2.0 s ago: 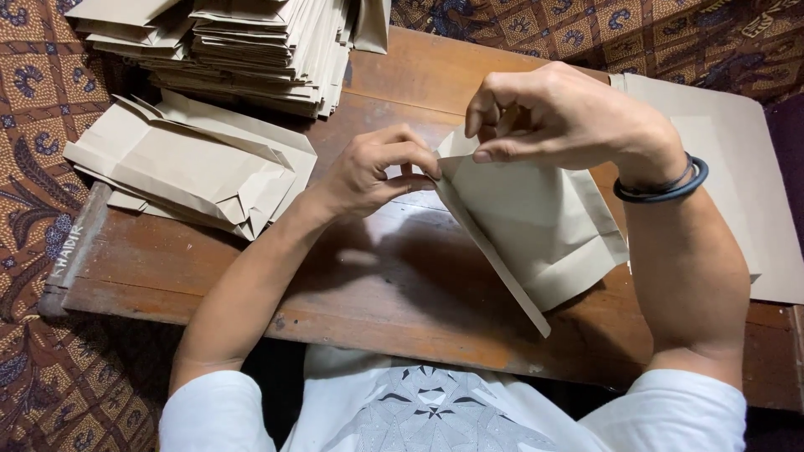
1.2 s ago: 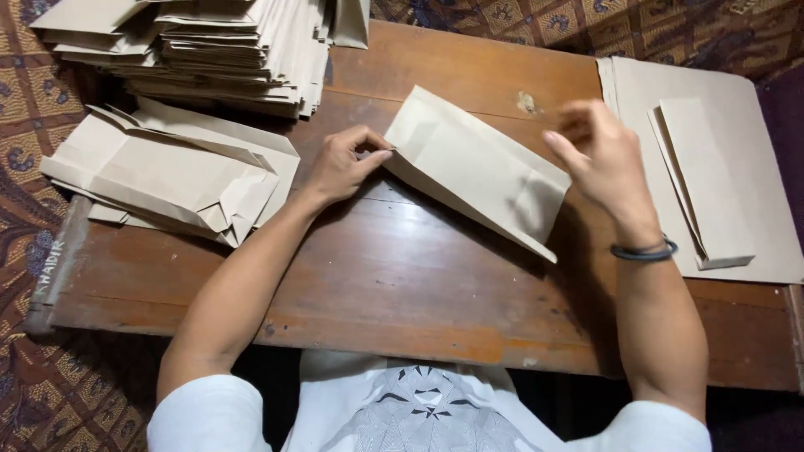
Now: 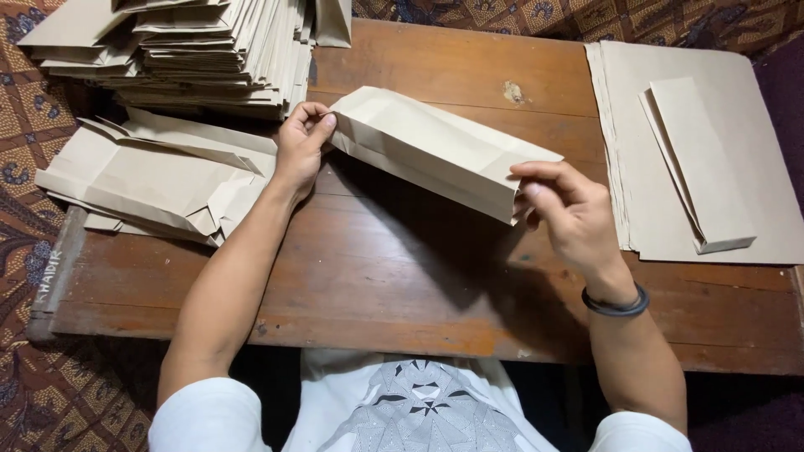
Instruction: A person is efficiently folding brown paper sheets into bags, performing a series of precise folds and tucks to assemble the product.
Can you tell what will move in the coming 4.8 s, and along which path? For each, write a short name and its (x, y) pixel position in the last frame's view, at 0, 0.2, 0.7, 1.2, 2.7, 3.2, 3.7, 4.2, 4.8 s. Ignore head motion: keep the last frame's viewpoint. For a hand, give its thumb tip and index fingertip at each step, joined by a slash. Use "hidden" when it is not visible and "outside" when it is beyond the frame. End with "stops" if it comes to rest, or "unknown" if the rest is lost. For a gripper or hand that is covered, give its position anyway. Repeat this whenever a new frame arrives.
creased brown paper sheet (partly folded bag): (437, 151) (434, 154) (445, 155) (444, 142) (450, 126) (458, 128) (458, 135) (451, 141) (457, 143)
left hand: (332, 117)/(328, 111) (330, 114)/(327, 110) (339, 119)/(335, 112) (325, 112)/(323, 106) (363, 139)/(357, 128) (364, 143)/(357, 130) (367, 146)/(360, 129) (368, 142)/(359, 129) (368, 135)/(362, 124)
right hand: (530, 185)/(518, 168) (507, 198)/(499, 176) (507, 197)/(500, 184) (516, 174)/(516, 166) (547, 159)/(555, 152) (554, 149)/(581, 134) (552, 151)/(562, 140) (550, 151)/(554, 146) (561, 143)/(561, 145)

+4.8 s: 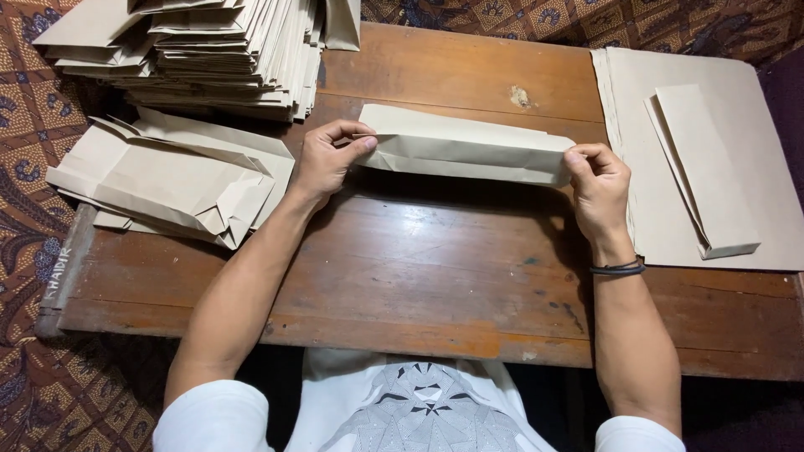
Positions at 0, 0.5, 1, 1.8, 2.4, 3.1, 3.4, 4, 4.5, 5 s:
creased brown paper sheet (partly folded bag): (465, 147) (459, 155) (457, 156) (464, 165) (463, 159) (468, 156) (465, 155) (473, 149) stops
left hand: (376, 139)/(371, 128) (385, 147)/(374, 136) (382, 147)/(351, 99) (398, 173)/(369, 93) (405, 163)/(377, 98) (397, 135)/(366, 84) (394, 139)/(368, 95) (386, 139)/(367, 87) (380, 147)/(356, 115) (379, 131)/(369, 86)
right hand: (568, 149)/(568, 150) (555, 157)/(564, 147) (543, 164)/(555, 157) (535, 178)/(542, 155) (543, 172)/(553, 150) (563, 152)/(582, 137) (556, 149)/(572, 128) (562, 160)/(588, 132) (590, 142)/(608, 118) (575, 141)/(578, 117)

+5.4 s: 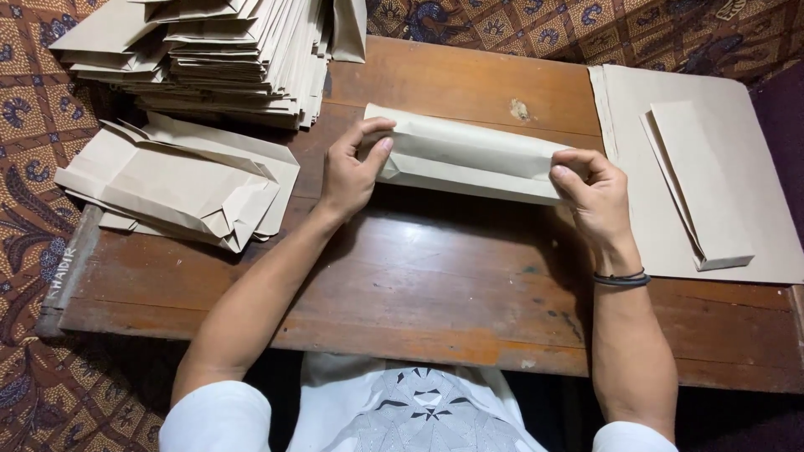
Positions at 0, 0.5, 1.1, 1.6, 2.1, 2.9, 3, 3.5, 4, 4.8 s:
creased brown paper sheet (partly folded bag): (467, 157) (472, 167) (472, 151) (467, 145) (486, 145) (496, 152) (494, 154) (489, 150) (484, 155) (479, 156)
left hand: (390, 138)/(394, 118) (400, 148)/(395, 136) (389, 127)/(387, 94) (399, 125)/(389, 89) (413, 169)/(378, 88) (413, 171)/(377, 91) (409, 154)/(374, 92) (411, 150)/(409, 140) (407, 138)/(399, 114) (399, 137)/(393, 120)
right hand: (551, 168)/(558, 154) (546, 172)/(554, 161) (563, 148)/(565, 137) (556, 140)/(555, 133) (581, 131)/(581, 123) (603, 138)/(602, 131) (601, 140)/(602, 136) (591, 153)/(592, 149) (565, 158)/(592, 120) (569, 154)/(577, 133)

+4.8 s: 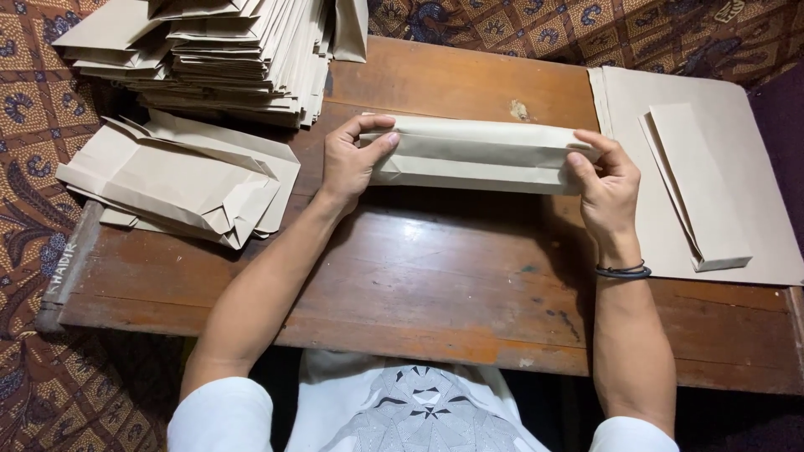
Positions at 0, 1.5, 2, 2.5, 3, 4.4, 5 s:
creased brown paper sheet (partly folded bag): (480, 154) (476, 160) (468, 173) (469, 173) (464, 177) (469, 176) (467, 194)
left hand: (401, 135)/(394, 119) (395, 130)/(390, 104) (401, 162)/(379, 124) (394, 163)/(381, 121) (391, 173)/(379, 124) (402, 163)/(388, 152) (445, 245)/(453, 226)
right hand: (569, 153)/(578, 132) (567, 151)/(571, 141) (539, 173)/(539, 160) (542, 171)/(545, 153) (537, 187)/(541, 178) (451, 196)/(463, 176) (475, 209)/(475, 202)

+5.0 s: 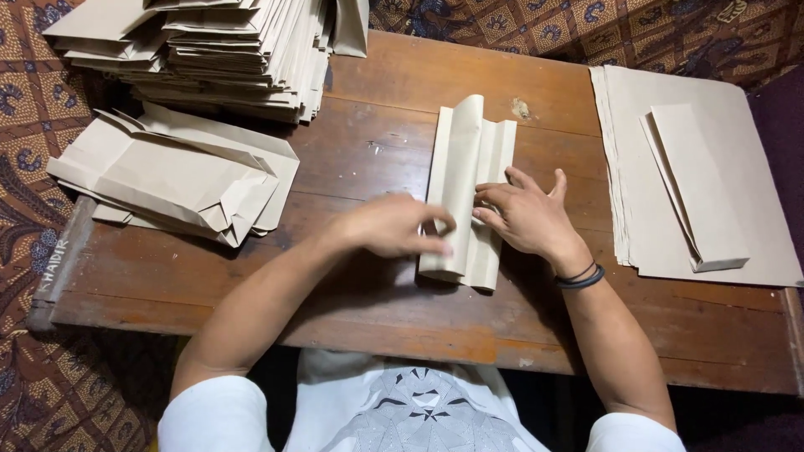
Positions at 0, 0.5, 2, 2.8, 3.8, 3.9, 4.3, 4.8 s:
creased brown paper sheet (partly folded bag): (469, 195) (461, 195) (488, 197) (481, 211) (477, 232) (477, 233) (471, 228) (479, 234)
left hand: (447, 247)/(454, 227) (466, 101)/(461, 86) (427, 99)/(427, 114) (405, 131)/(394, 142) (401, 142)/(397, 142) (408, 143)/(402, 155) (403, 149)/(401, 154) (418, 146)/(418, 153)
right hand: (477, 210)/(477, 203) (462, 220)/(470, 194) (489, 198)/(491, 160) (459, 164)/(479, 149) (428, 224)/(407, 201) (426, 226)/(413, 206) (476, 183)/(505, 156) (477, 195)/(483, 146)

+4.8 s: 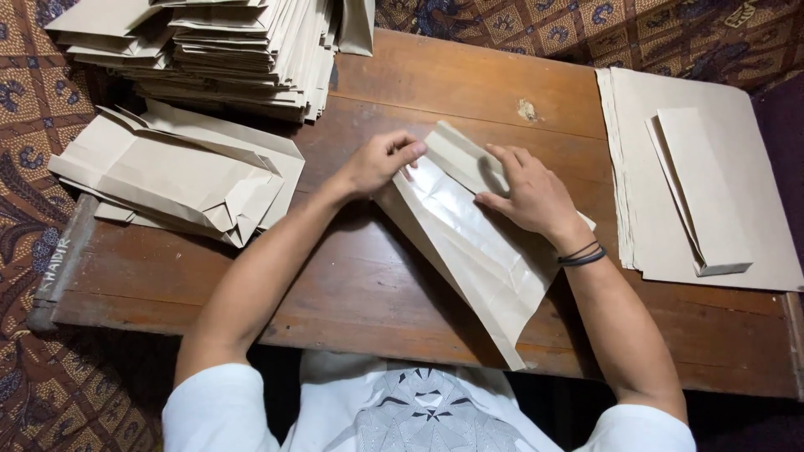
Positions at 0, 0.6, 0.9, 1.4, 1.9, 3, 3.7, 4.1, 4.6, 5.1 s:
creased brown paper sheet (partly folded bag): (484, 235) (461, 244) (457, 242) (457, 242) (453, 240) (460, 245) (459, 229) (451, 222) (460, 244) (455, 220)
left hand: (423, 146)/(423, 153) (442, 165)/(446, 155) (439, 156)/(439, 152) (440, 155)/(439, 150) (433, 138)/(426, 134) (443, 140)/(432, 134) (425, 110)/(412, 112) (411, 113)/(403, 109) (447, 141)/(435, 141) (418, 120)/(415, 116)
right hand: (482, 196)/(489, 145) (502, 210)/(510, 170) (512, 206)/(522, 193) (514, 204)/(522, 197) (514, 207)/(531, 171) (476, 158)/(480, 141) (582, 163)/(597, 176) (592, 152)/(597, 152) (460, 149)/(466, 147) (571, 186)/(582, 169)

